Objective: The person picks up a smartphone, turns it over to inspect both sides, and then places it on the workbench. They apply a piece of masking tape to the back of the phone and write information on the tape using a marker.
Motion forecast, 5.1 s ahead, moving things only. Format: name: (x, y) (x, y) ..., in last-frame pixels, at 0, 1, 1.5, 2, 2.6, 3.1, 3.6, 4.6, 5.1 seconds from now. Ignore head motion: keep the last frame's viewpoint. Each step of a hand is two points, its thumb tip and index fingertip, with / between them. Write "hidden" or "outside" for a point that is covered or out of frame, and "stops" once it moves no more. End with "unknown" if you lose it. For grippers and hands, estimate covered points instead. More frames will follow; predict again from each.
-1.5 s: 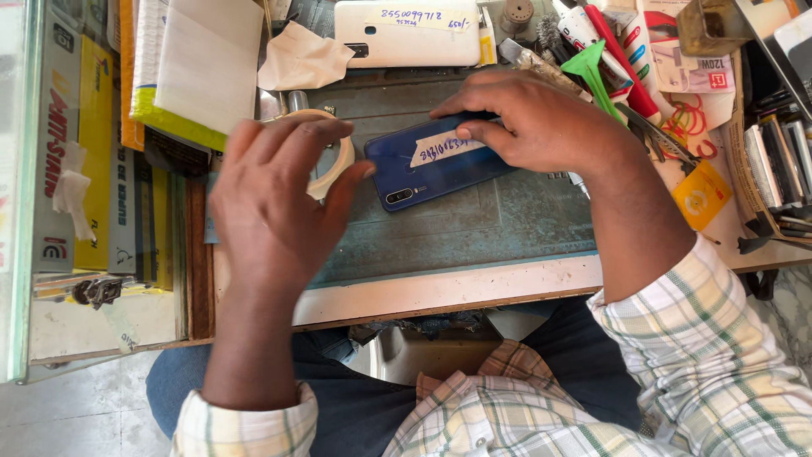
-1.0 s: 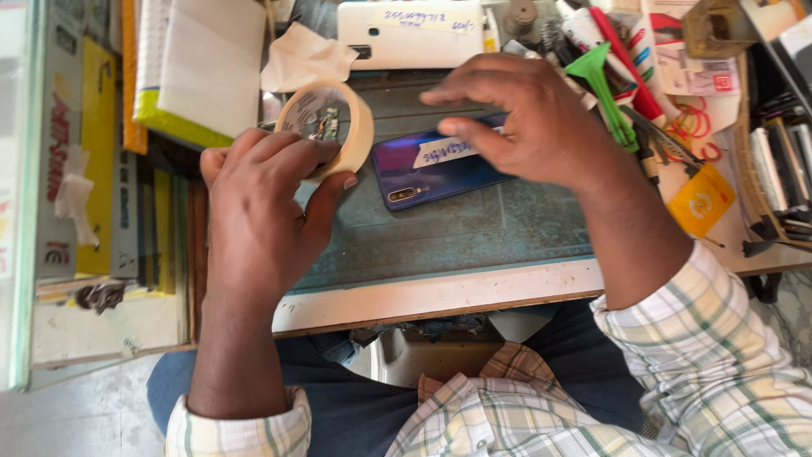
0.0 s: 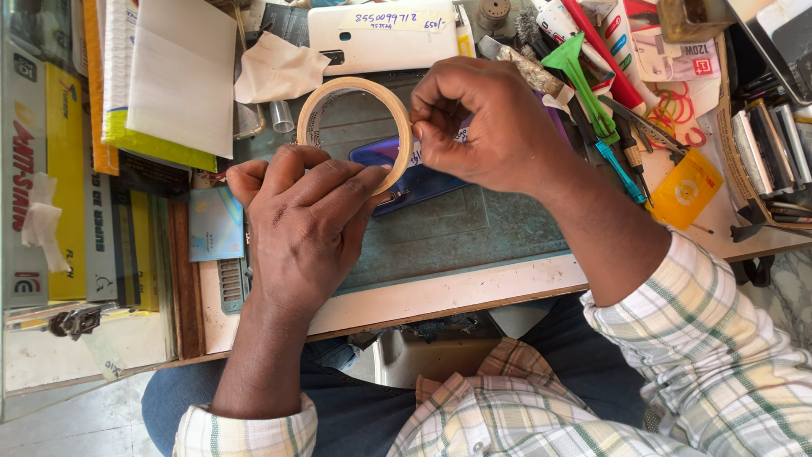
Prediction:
blue smartphone: (425, 175) (425, 175) (425, 175) (425, 175) (425, 175) (425, 175) (425, 175) (431, 155) (429, 162)
masking tape roll: (354, 136) (320, 138) (248, 105) (252, 134) stops
strip of masking tape: hidden (386, 153) (482, 130) (443, 138) (446, 183) (456, 173) (458, 167) (458, 164) (458, 160)
left hand: (379, 192)/(379, 173) (346, 150)/(338, 156) (225, 108)/(231, 153) (426, 202)/(366, 142) (419, 179)/(418, 173) (423, 177)/(418, 163) (427, 179)/(416, 169) (424, 185)/(418, 174) (446, 213)/(415, 149)
right hand: (416, 130)/(425, 121) (423, 158)/(452, 154) (491, 113)/(501, 114) (443, 136)/(478, 127) (467, 180)/(486, 181) (468, 164)/(502, 165) (476, 160)/(503, 159) (499, 163)/(530, 149) (498, 168)/(509, 119)

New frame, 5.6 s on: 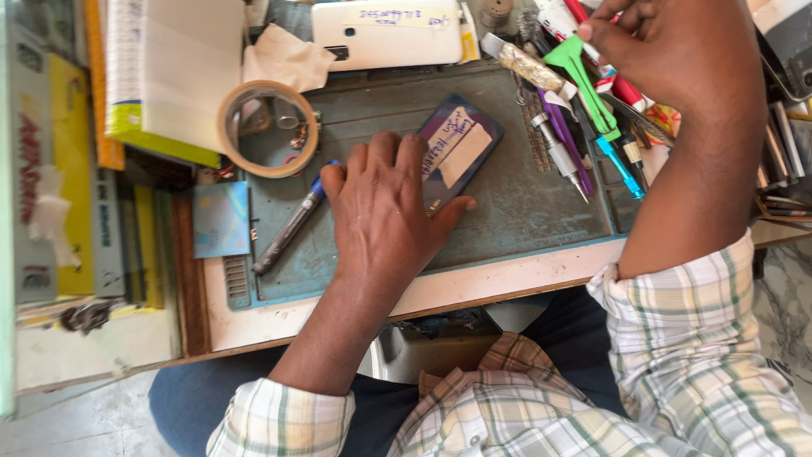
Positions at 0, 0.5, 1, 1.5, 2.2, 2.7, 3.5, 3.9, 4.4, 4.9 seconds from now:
blue smartphone: (440, 161) (446, 169) (446, 169) (446, 169) (446, 169) (446, 169) (452, 169) (468, 209) stops
strip of masking tape: (464, 155) (476, 157) (476, 157) (476, 157) (476, 157) (476, 157) (476, 162) (487, 196) (492, 206) (490, 205)
grey marker with blue tip: (292, 227) (330, 196) (439, 249) (468, 254) (505, 259) (526, 250) (649, 140) (601, 167) (573, 186) (542, 196)
blue marker cap: (321, 184) (345, 182) (411, 252) hidden hidden hidden (427, 197) (435, 208) (444, 221) (446, 220)
left hand: (464, 210)/(420, 149) (345, 202)/(321, 177) (440, 257)/(430, 227) (501, 265)/(474, 266) (511, 263)/(481, 262) (470, 211)/(487, 198) (449, 233)/(416, 179) (476, 271)/(438, 215) (485, 256)/(436, 215) (480, 257)/(438, 218)
right hand: (592, 31)/(608, 22) (574, 90)/(576, 79) (446, 265)/(446, 229) (492, 272)/(498, 256) (501, 269)/(518, 262) (527, 260)/(545, 254) (621, 155)/(631, 91) (556, 172)/(564, 152) (514, 211)/(515, 193) (493, 220)/(498, 208)

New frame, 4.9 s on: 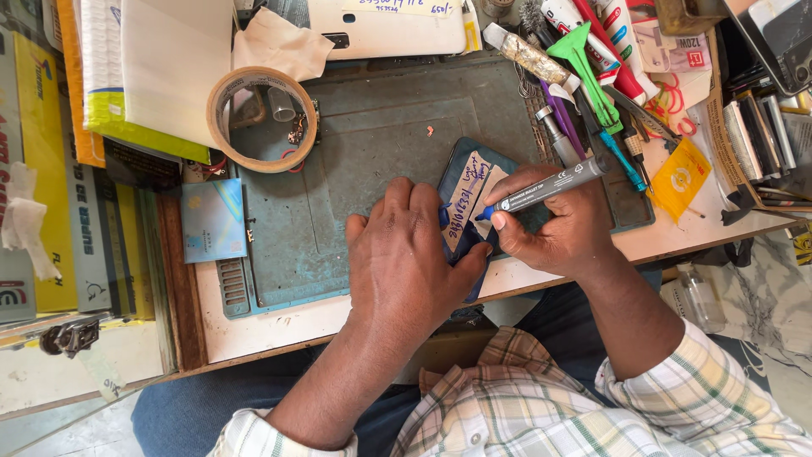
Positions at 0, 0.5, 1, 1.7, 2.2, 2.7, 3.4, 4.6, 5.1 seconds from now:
grey marker with blue tip: (546, 189) (543, 186) (546, 180) (550, 171) (553, 166) (554, 165) (563, 157) (560, 160) (564, 154)
right hand: (491, 215)/(495, 202) (490, 214)/(494, 201) (495, 210)/(498, 198) (497, 200)/(500, 189) (497, 196)/(500, 185) (499, 192)/(501, 184) (504, 185)/(509, 178) (501, 187)/(506, 180) (503, 179)/(508, 174)

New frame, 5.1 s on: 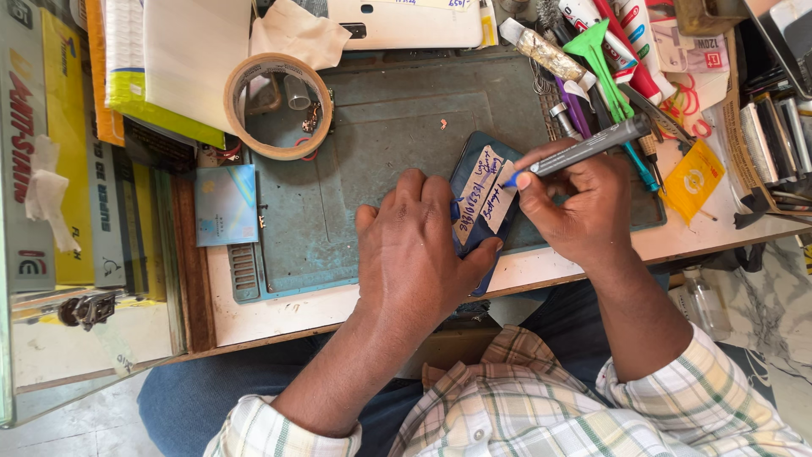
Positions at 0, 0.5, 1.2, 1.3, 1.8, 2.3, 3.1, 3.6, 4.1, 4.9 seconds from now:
grey marker with blue tip: (577, 152) (578, 150) (583, 144) (579, 144) (586, 138) (586, 140) (571, 145) (581, 142) (622, 156) (599, 193)
right hand: (514, 175)/(520, 171) (518, 171)/(523, 165) (520, 167)/(525, 161) (520, 168)/(524, 158) (523, 163)/(529, 153) (524, 162)/(529, 150) (512, 160)/(513, 141) (520, 162)/(522, 148) (555, 168)/(556, 150) (535, 211)/(537, 193)

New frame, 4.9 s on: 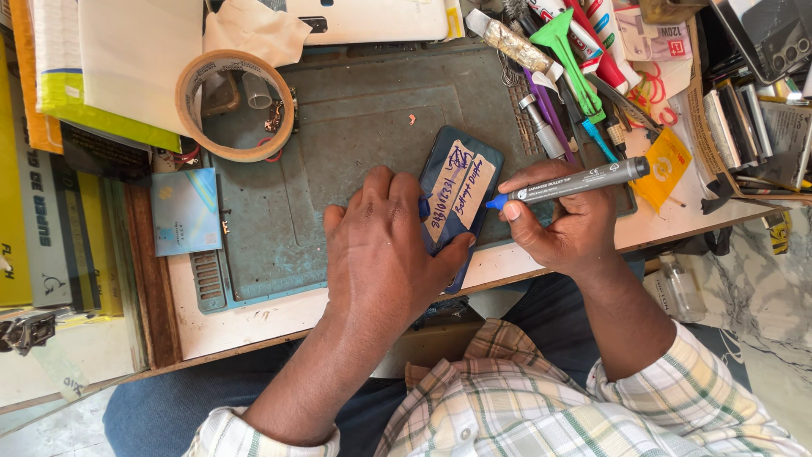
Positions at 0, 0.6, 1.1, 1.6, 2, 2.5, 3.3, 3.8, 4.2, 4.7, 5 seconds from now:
grey marker with blue tip: (568, 185) (561, 190) (561, 171) (556, 174) (557, 173) (559, 170) stops

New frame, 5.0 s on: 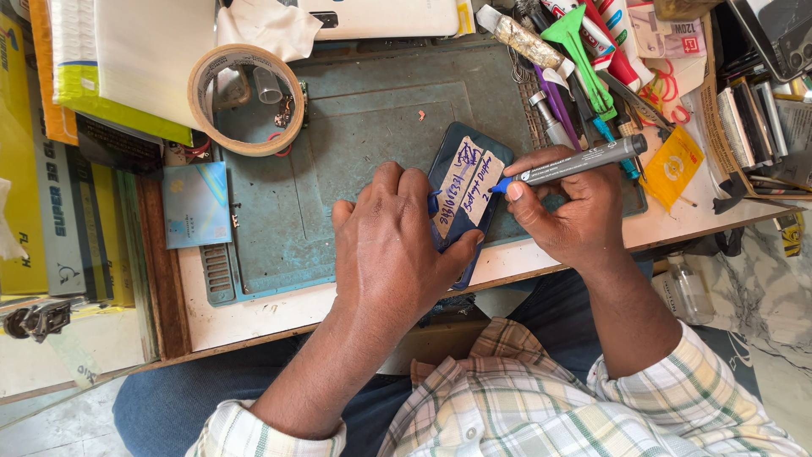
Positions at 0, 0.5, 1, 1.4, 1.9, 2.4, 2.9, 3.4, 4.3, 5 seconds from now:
grey marker with blue tip: (570, 165) (572, 164) (570, 164) (569, 165) (567, 164) (569, 163) (573, 160) (579, 148) stops
right hand: (510, 185)/(513, 174) (512, 185)/(515, 172) (510, 186)/(514, 173) (509, 185)/(512, 173) (508, 186)/(510, 175) (510, 183)/(512, 171) (514, 178)/(517, 166) (517, 164)/(521, 149) stops

